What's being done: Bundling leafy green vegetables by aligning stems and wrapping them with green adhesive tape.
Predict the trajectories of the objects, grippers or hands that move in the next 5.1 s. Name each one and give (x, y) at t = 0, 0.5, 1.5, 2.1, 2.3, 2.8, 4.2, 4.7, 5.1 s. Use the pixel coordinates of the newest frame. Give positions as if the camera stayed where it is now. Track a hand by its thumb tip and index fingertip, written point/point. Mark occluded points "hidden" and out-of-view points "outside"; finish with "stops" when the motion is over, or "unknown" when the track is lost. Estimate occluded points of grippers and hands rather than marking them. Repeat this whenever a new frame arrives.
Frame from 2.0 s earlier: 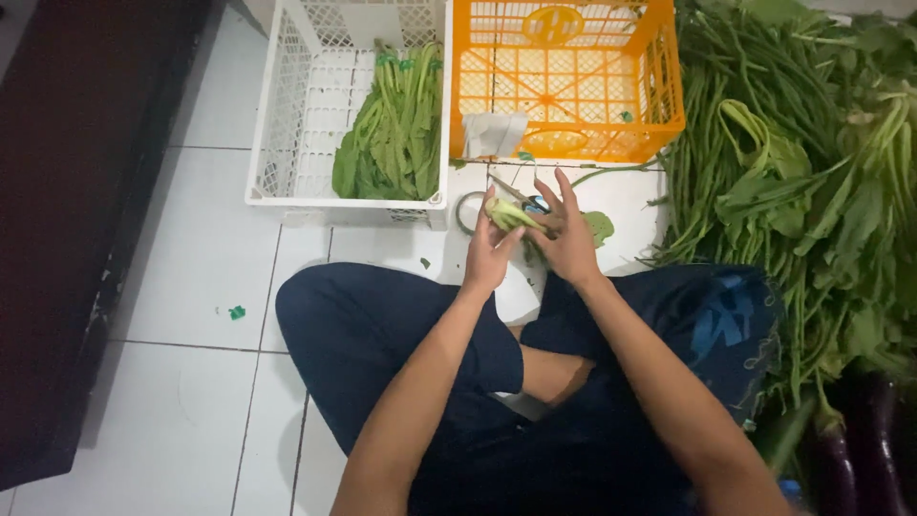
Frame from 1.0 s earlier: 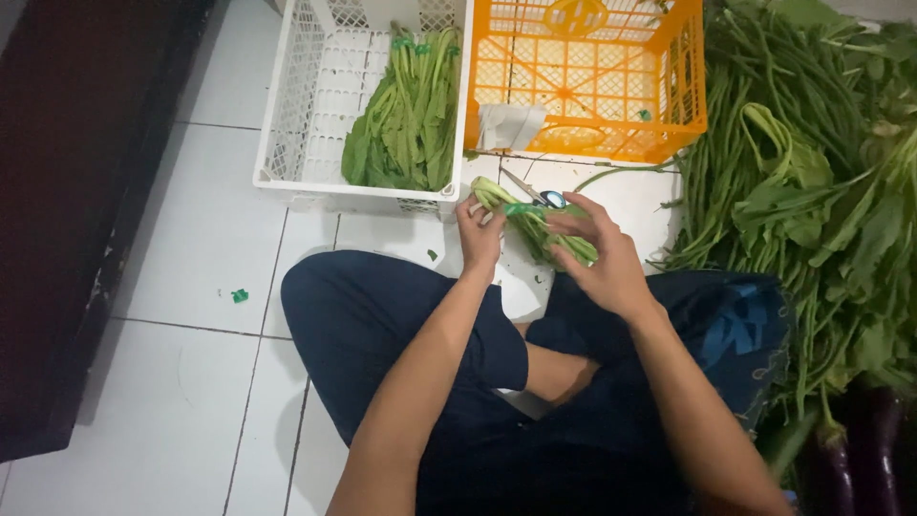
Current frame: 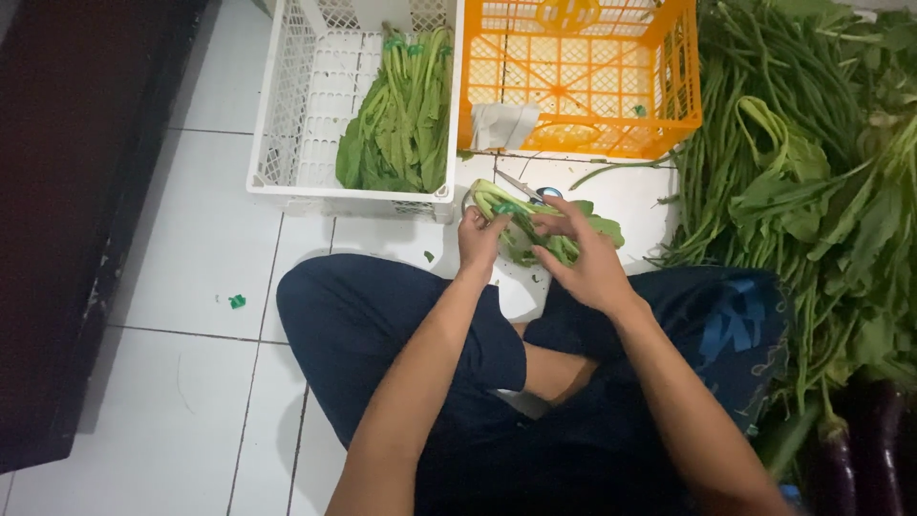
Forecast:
bunch of leafy greens: (537, 229) (536, 230) (535, 230) (534, 229) (534, 228) (533, 227) (562, 239) (564, 245) (564, 246)
strip of green tape: (504, 209) (500, 208) (502, 206) (504, 205) (505, 205) (508, 208) (543, 220) stops
left hand: (510, 212)/(496, 215) (509, 212)/(498, 215) (513, 211)/(499, 216) (506, 213)/(496, 213) (497, 209)/(496, 212) (497, 208)/(491, 202) (522, 218)/(526, 198) (525, 218)/(530, 206) (524, 218)/(532, 207)
right hand: (537, 252)/(543, 195) (531, 248)/(529, 193) (530, 243)/(529, 192) (532, 243)/(528, 192) (531, 243)/(527, 193) (535, 240)/(533, 189) (556, 218)/(567, 192) (560, 216)/(560, 207) (553, 217)/(552, 208)

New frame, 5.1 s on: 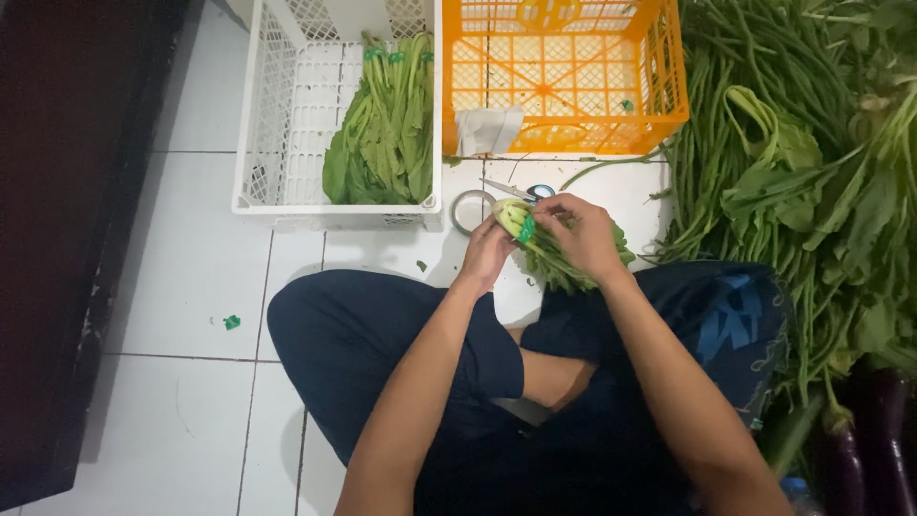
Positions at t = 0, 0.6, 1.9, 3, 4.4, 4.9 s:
right hand: (537, 219)/(535, 210) (535, 215)/(536, 208) (543, 212)/(550, 196) (548, 210)/(549, 205) (528, 219)/(524, 209) (547, 204)/(535, 201)

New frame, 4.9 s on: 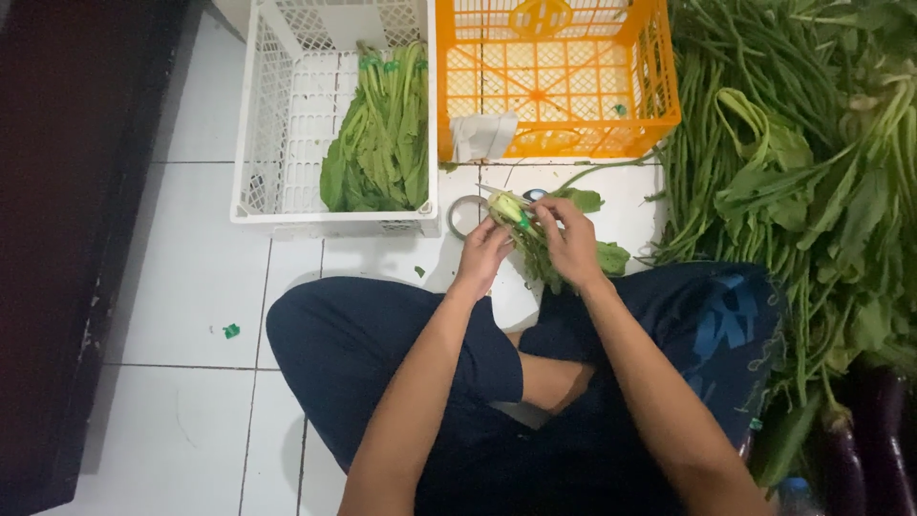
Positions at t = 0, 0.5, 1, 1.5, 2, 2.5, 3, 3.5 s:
bunch of leafy greens: (545, 239) (551, 235) (548, 234) (550, 234) (550, 235) (549, 233) (552, 237) (475, 227)
strip of green tape: (524, 222) (531, 219) (525, 217) (526, 219) (527, 221) (522, 218) (520, 218) (458, 182)
left hand: (510, 229)/(509, 210) (514, 229)/(517, 205) (515, 225)/(513, 205) (515, 226)/(514, 205) (514, 225)/(512, 203) (511, 224)/(507, 206) (507, 226)/(506, 208) (495, 231)/(483, 215)
right hand: (542, 206)/(531, 203) (522, 225)/(531, 202) (530, 219)/(533, 206) (523, 221)/(527, 207) (527, 224)/(535, 200) (527, 225)/(529, 213) (516, 238)/(528, 207) (471, 254)/(481, 211)

